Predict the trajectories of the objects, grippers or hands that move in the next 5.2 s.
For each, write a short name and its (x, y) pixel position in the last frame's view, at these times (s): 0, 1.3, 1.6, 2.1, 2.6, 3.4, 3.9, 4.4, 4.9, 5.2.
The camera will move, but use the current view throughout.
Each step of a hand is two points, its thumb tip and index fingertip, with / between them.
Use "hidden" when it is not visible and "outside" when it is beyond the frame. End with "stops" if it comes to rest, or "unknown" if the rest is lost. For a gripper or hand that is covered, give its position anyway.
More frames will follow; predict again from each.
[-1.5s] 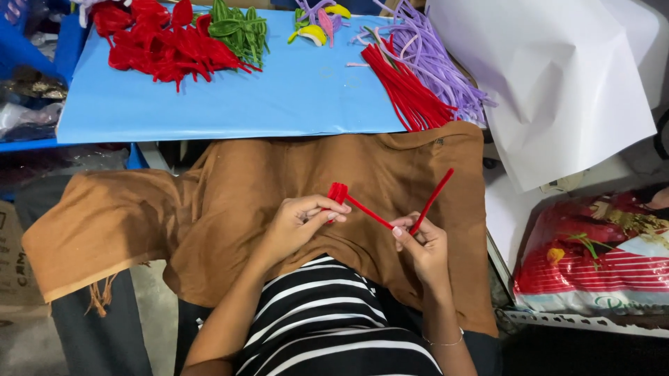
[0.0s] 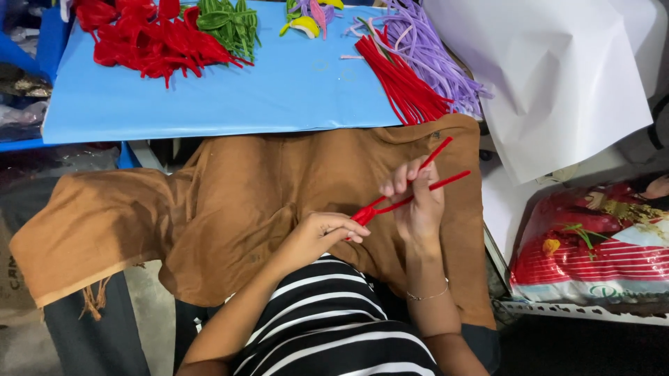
red pipe cleaner petal: (367, 213) (358, 204) (354, 205) (365, 220) (363, 218) (367, 222) (357, 215) (356, 213) (353, 207) (349, 205)
left hand: (351, 231)/(366, 234) (350, 227)/(364, 222) (347, 224)/(363, 220) (359, 243)/(371, 239) (356, 243)/(366, 237) (357, 242)/(370, 242) (352, 233)/(367, 232) (349, 229)/(366, 230) (346, 222)/(360, 221) (343, 221)/(357, 220)
right hand: (428, 167)/(414, 178) (369, 189)/(368, 178) (365, 188)/(365, 174) (388, 210)/(354, 198) (387, 221)/(358, 199) (385, 191)/(380, 205) (364, 203)/(356, 183) (358, 211)/(354, 207) (353, 201)/(348, 199) (346, 198)/(341, 193)

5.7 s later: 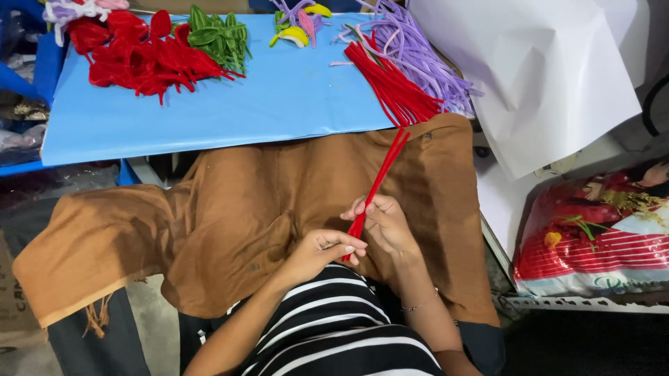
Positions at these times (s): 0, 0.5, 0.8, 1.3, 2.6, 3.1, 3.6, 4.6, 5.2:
red pipe cleaner petal: (358, 225) (363, 231) (355, 225) (359, 228) (334, 230) (330, 235) (320, 231) (310, 225) (312, 225)
left hand: (352, 248)/(365, 243) (354, 252)/(373, 253) (350, 242)/(365, 242) (346, 242)/(362, 242) (338, 237)/(336, 223) (336, 243)/(333, 228) (322, 235)/(323, 227) (314, 229)/(312, 223) (316, 230)/(318, 222)
right hand: (367, 204)/(357, 213) (368, 206)/(361, 216) (356, 217)/(356, 212) (357, 223)/(356, 226) (341, 219)/(341, 228) (332, 225)/(339, 230) (324, 228)/(327, 232) (317, 218)/(317, 215) (377, 193)/(352, 212)

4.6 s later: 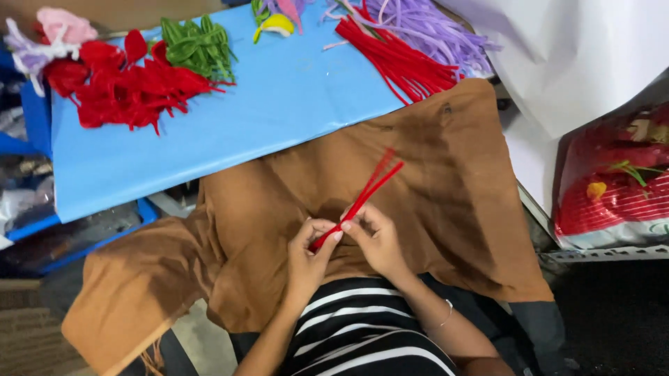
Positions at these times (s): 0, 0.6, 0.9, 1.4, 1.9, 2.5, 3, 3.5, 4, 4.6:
red pipe cleaner petal: (334, 230) (336, 227) (349, 232) (347, 217) (332, 220) (337, 195) (349, 216) (340, 222) (324, 199) (323, 208)
left hand: (340, 233)/(336, 226) (342, 232)/(343, 223) (339, 229)/(343, 227) (332, 219)/(336, 216) (336, 226)/(331, 224) (340, 198)/(341, 192) (341, 214)/(339, 216) (334, 218)/(327, 220) (327, 205)/(327, 197) (327, 214)/(324, 210)
right hand: (341, 221)/(340, 218) (400, 183)/(377, 207) (356, 225)/(351, 238) (349, 220)/(350, 219) (346, 228)/(349, 226) (353, 196)/(352, 195) (359, 213)/(356, 222) (349, 227)/(353, 223) (340, 201)/(339, 193) (335, 206)/(336, 203)

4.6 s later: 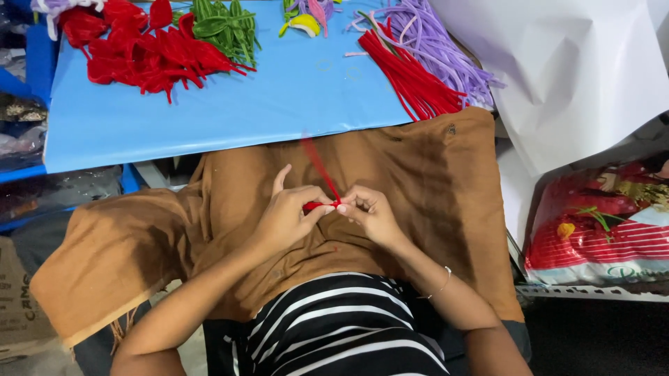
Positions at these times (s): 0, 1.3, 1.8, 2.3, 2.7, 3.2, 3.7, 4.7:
red pipe cleaner petal: (326, 206) (380, 185) (355, 213) (336, 237) (334, 240) (345, 226) (342, 226) (330, 230)
left hand: (331, 211)/(329, 207) (349, 278)/(365, 273) (306, 210)/(327, 196) (332, 212)/(352, 211) (335, 211)/(352, 216) (340, 228)/(345, 227) (334, 228)/(338, 220) (331, 217)/(341, 210)
right hand: (337, 207)/(338, 203) (370, 195)/(365, 190) (350, 222)/(339, 220) (333, 250)/(326, 261) (327, 254)/(333, 277) (340, 238)/(330, 245) (338, 238)/(328, 244) (326, 241)/(322, 251)

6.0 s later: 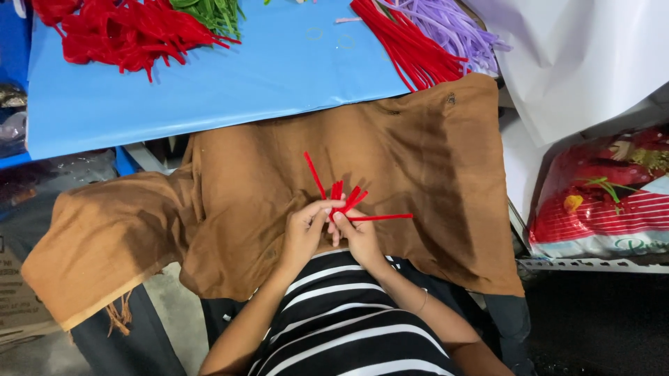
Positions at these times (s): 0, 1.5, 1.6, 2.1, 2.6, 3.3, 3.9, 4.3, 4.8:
red pipe cleaner petal: (342, 204) (342, 214) (342, 214) (344, 213) (342, 215) (344, 220) (332, 214) stops
left hand: (328, 209)/(344, 201) (347, 229)/(348, 214) (347, 228)/(348, 212) (349, 229)/(356, 219) (351, 233)/(357, 220) (343, 238)/(355, 231) (339, 231)/(346, 209) (345, 232)/(356, 215) (352, 233)/(356, 207)
right hand: (334, 212)/(326, 217) (352, 209)/(351, 207) (353, 208)/(352, 205) (355, 206)/(354, 199) (350, 205)/(346, 201) (346, 209)/(345, 207) (344, 212)/(342, 192) (349, 196)/(350, 190) (356, 184)/(356, 179)

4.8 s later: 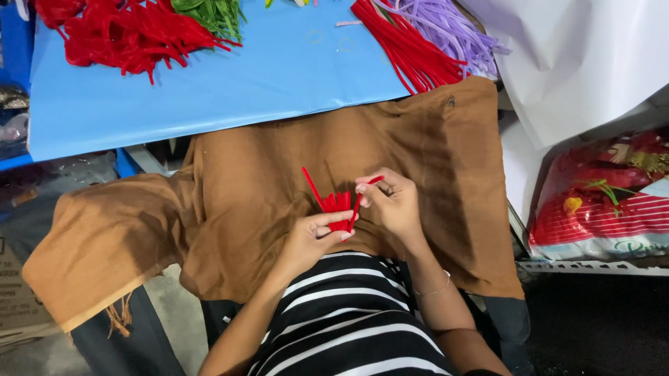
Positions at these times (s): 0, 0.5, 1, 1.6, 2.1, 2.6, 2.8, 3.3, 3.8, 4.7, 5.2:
red pipe cleaner petal: (339, 212) (339, 211) (338, 215) (346, 236) (346, 235) (358, 262) (356, 261) (348, 265) (351, 233) (343, 216) (337, 209)
left hand: (353, 233)/(358, 207) (349, 234)/(357, 215) (349, 233)/(356, 224) (359, 252)/(368, 225) (359, 254)/(368, 229) (360, 284)/(380, 266) (361, 283)/(385, 262) (355, 282)/(383, 262) (350, 248)/(355, 241) (351, 220)/(346, 211) (338, 225)/(338, 191)
right hand: (358, 184)/(358, 180) (350, 184)/(353, 181) (348, 204)/(349, 198) (357, 222)/(355, 214) (367, 201)/(371, 200) (378, 262)/(356, 245) (374, 262)/(352, 242) (363, 259)/(357, 250) (358, 224)/(360, 223) (351, 212)/(349, 207) (354, 198)/(352, 191)

